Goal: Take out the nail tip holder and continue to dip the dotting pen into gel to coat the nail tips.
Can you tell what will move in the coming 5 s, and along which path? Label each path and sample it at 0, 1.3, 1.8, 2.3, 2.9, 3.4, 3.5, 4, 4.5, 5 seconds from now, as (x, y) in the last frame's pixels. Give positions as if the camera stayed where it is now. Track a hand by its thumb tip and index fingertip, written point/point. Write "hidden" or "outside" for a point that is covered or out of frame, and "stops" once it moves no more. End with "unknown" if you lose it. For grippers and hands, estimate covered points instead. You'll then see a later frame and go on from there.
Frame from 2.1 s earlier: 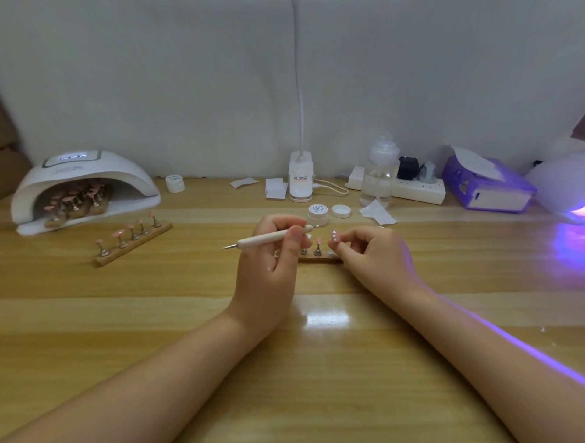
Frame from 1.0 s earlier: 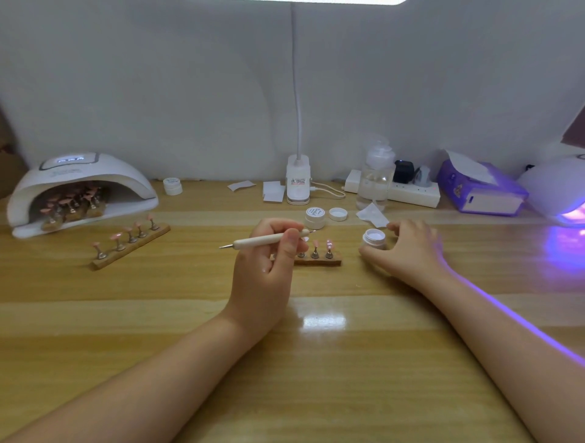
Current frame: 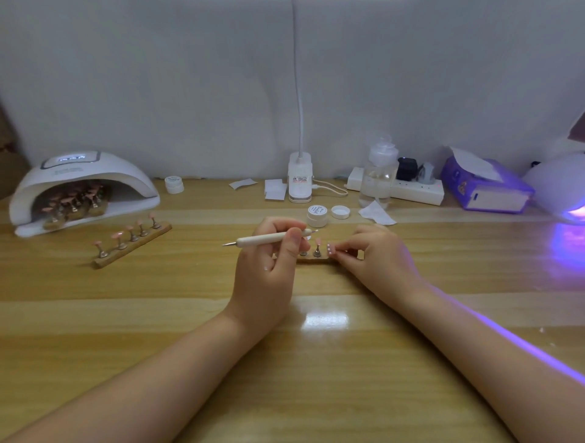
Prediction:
white dotting pen: (271, 237) (270, 237) (269, 237) (274, 220) (282, 226) (275, 218) (269, 210) (252, 185) (247, 203) (247, 225)
open white gel jar: (375, 238) (375, 238) (377, 236) (345, 225) (332, 241) (330, 244) (329, 244) (327, 246) (362, 217) (370, 239)
left hand: (295, 226)/(305, 228) (293, 227)/(303, 228) (293, 227)/(303, 229) (302, 212)/(311, 218) (311, 220)/(316, 233) (302, 210)/(312, 224) (296, 201)/(309, 215) (267, 168)/(290, 182) (270, 192)/(288, 198) (277, 219)/(281, 216)
right hand: (329, 249)/(326, 246) (360, 233)/(368, 228) (368, 240)/(379, 238) (335, 240)/(353, 226) (327, 257)/(342, 242) (324, 259)/(340, 245) (323, 258)/(339, 246) (320, 261)/(337, 250) (345, 225)/(364, 225) (362, 244)/(372, 235)

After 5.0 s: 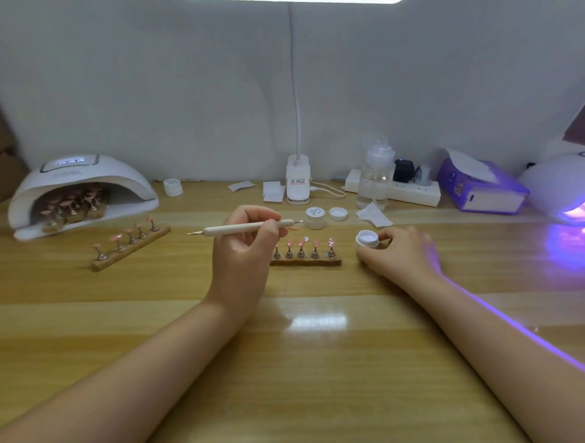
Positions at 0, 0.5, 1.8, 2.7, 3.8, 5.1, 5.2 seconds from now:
white dotting pen: (245, 227) (233, 229) (253, 236) (263, 242) (273, 245) (270, 242) (268, 240)
pink nail tip on metal stand: (315, 249) (315, 249) (328, 247) (323, 249) stops
left hand: (274, 221)/(279, 218) (252, 221)/(259, 219) (277, 231)/(283, 234) (291, 234)/(300, 237) (298, 236)/(307, 240) (297, 233)/(307, 238) (295, 230)/(306, 235)
right hand: (359, 245)/(369, 236) (335, 252)/(339, 255) (325, 242)/(328, 249) (321, 255)/(318, 256) (321, 255)/(315, 251) stops

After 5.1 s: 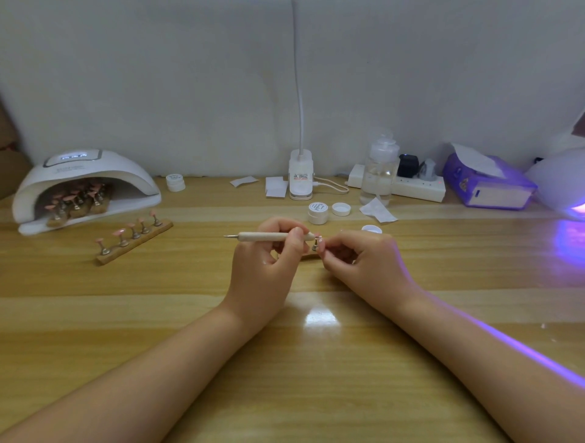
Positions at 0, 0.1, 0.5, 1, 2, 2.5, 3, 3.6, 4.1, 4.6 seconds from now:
white dotting pen: (272, 237) (270, 234) (265, 222) (276, 236) (279, 238) (279, 237) (279, 238) (279, 238) (261, 216) (279, 240)
left hand: (300, 227)/(310, 232) (298, 225)/(308, 229) (294, 207)/(306, 205) (306, 226)/(316, 230) (305, 229)/(315, 235) (304, 229)/(314, 235) (305, 229)/(315, 236) (305, 229)/(315, 236) (293, 199)/(304, 199) (306, 231)/(317, 236)

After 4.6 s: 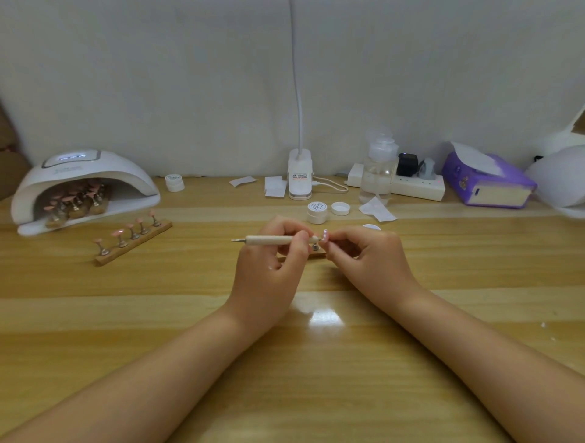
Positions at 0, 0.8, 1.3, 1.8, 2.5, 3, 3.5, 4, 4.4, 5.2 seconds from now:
white dotting pen: (278, 240) (279, 240) (279, 241) (265, 233) (261, 231) (264, 231) (265, 232) (262, 231) stops
open white gel jar: (371, 228) (371, 228) (371, 228) (371, 228) (371, 228) (371, 228) (371, 228) (371, 228) (370, 234) (342, 234)
left hand: (304, 230)/(315, 236) (304, 230)/(314, 237) (306, 231)/(317, 239) (290, 220)/(300, 222) (285, 217)/(294, 217) (289, 220)/(296, 220) (289, 220)/(297, 222) stops
right hand: (324, 242)/(320, 238) (324, 244)/(319, 238) (324, 243)/(318, 237) (325, 239)/(321, 236) (328, 236)/(326, 240) (329, 240)/(323, 244) (329, 240)/(330, 249) (363, 222)/(369, 216) (362, 236)/(383, 226) (333, 248)/(351, 233)

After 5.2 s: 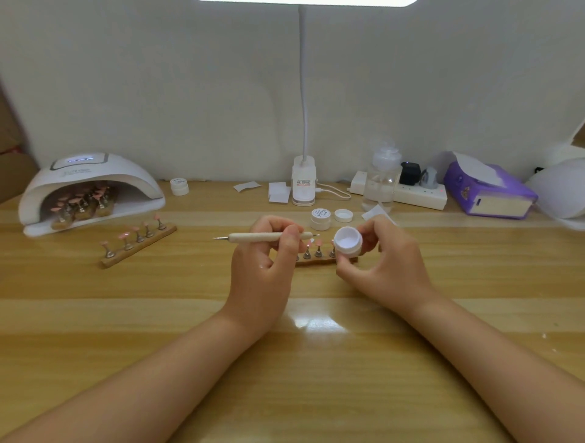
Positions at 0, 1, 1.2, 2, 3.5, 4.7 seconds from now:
white dotting pen: (266, 237) (283, 243) (283, 243) (277, 234) (267, 243) (270, 243)
open white gel jar: (347, 242) (328, 260) (329, 259) (328, 260) (372, 239) (373, 239)
left hand: (296, 224)/(303, 232) (306, 238)/(311, 257) (308, 239)/(311, 259) (303, 225)/(309, 237) (295, 234)/(300, 234) (294, 238)/(302, 239)
right hand: (337, 255)/(355, 241) (321, 273)/(338, 259) (322, 273)/(337, 259) (322, 273)/(339, 260) (365, 241)/(377, 238) (333, 245)/(359, 260)

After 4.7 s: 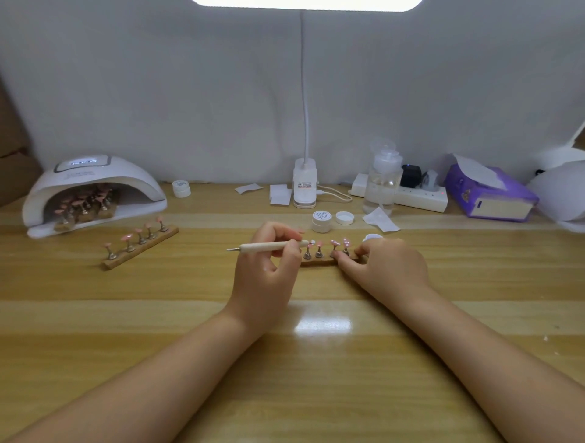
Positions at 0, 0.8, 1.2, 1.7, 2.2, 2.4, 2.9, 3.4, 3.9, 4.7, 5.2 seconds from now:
pink nail tip on metal stand: (319, 249) (319, 249) (318, 254) (313, 258) (320, 261) (324, 259) (327, 253) (326, 252) stops
right hand: (334, 247)/(360, 263) (317, 258)/(313, 238) (319, 254)/(322, 263) (316, 253)/(314, 258) (327, 265)/(324, 268) (329, 262)/(327, 263) (328, 258)/(325, 258) (329, 260)/(323, 260) (326, 259)/(320, 256) stops

